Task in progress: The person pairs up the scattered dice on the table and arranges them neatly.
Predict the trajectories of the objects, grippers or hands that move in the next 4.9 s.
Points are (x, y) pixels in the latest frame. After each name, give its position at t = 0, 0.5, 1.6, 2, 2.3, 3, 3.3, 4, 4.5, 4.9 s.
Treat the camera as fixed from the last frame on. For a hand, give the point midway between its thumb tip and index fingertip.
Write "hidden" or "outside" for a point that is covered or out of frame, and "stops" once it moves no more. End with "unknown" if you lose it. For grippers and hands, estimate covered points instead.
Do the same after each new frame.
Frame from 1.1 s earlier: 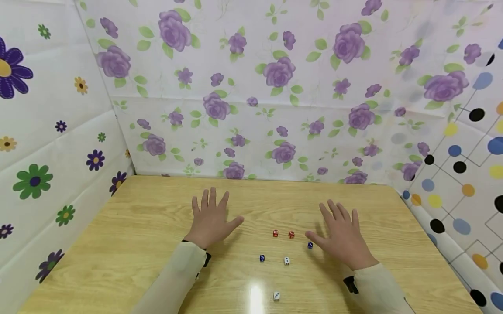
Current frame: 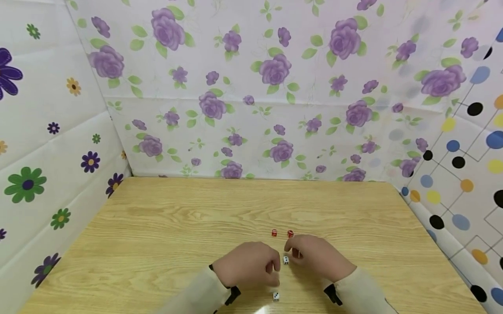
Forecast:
white die: (276, 297) hidden hidden hidden hidden (271, 280) (272, 282) (275, 290) (278, 295) (279, 296)
white die: (286, 260) (285, 260) (285, 261) (287, 261) (288, 262) (290, 280) (290, 283) (289, 292) (284, 296) (284, 296)
left hand: (273, 274) (274, 293) (273, 296) (271, 293) (269, 286) (268, 276) (269, 279) (270, 287) (273, 291) (273, 293)
right hand: (285, 252) (281, 257) (283, 259) (283, 259) (285, 259) (290, 277) (289, 280) (289, 288) (284, 294) (283, 294)

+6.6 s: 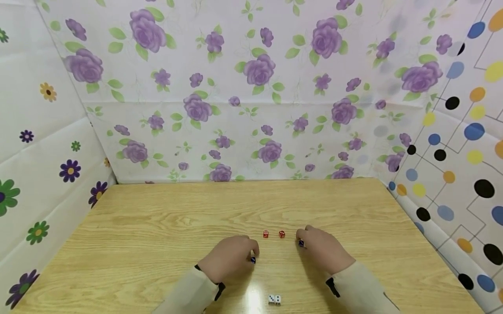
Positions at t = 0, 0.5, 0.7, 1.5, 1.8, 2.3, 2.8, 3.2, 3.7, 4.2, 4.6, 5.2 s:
blue die: (253, 260) (253, 261) (252, 261) (253, 261) (257, 254) (266, 241) (262, 244) (265, 252) (265, 258) stops
blue die: (301, 243) (301, 246) (301, 247) (302, 247) (303, 241) (292, 235) (287, 242) (285, 250) (282, 257) (281, 257) (280, 257) (279, 261)
left hand: (251, 258) (251, 262) (251, 262) (251, 262) (255, 255) (264, 242) (261, 244) (262, 250) (261, 257) (259, 257) (257, 258) (255, 258)
right hand: (298, 241) (297, 246) (297, 246) (297, 246) (297, 242) (288, 235) (281, 240) (282, 249) (279, 256) (277, 256) stops

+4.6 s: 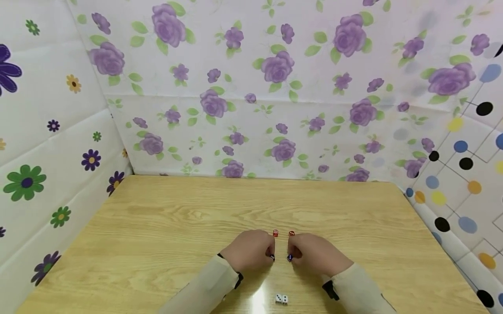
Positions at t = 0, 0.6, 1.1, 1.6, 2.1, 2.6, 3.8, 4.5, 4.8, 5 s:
blue die: (273, 257) (273, 260) (273, 261) (275, 262) (277, 265) stops
blue die: (289, 257) (288, 261) (287, 261) (286, 261) (285, 264) stops
left hand: (266, 257) (264, 257) (266, 259) (268, 260) (271, 263) (272, 265) (270, 236) (268, 235) stops
right hand: (288, 256) (285, 259) (283, 260) (283, 261) (282, 262) (282, 263) (286, 236) stops

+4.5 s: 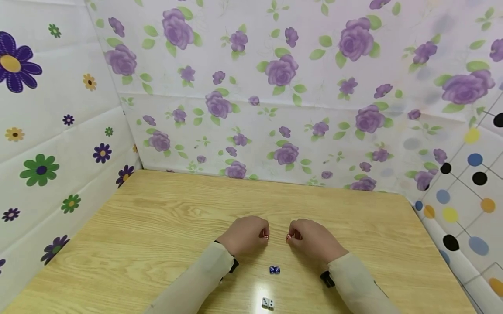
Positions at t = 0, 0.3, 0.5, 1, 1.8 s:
red die: (266, 237) (265, 237) (265, 237) (267, 242) (271, 247)
red die: (288, 237) (287, 239) (286, 239) (284, 244) (277, 249)
right hand: (285, 238) (284, 239) (284, 239) (281, 243) (275, 248)

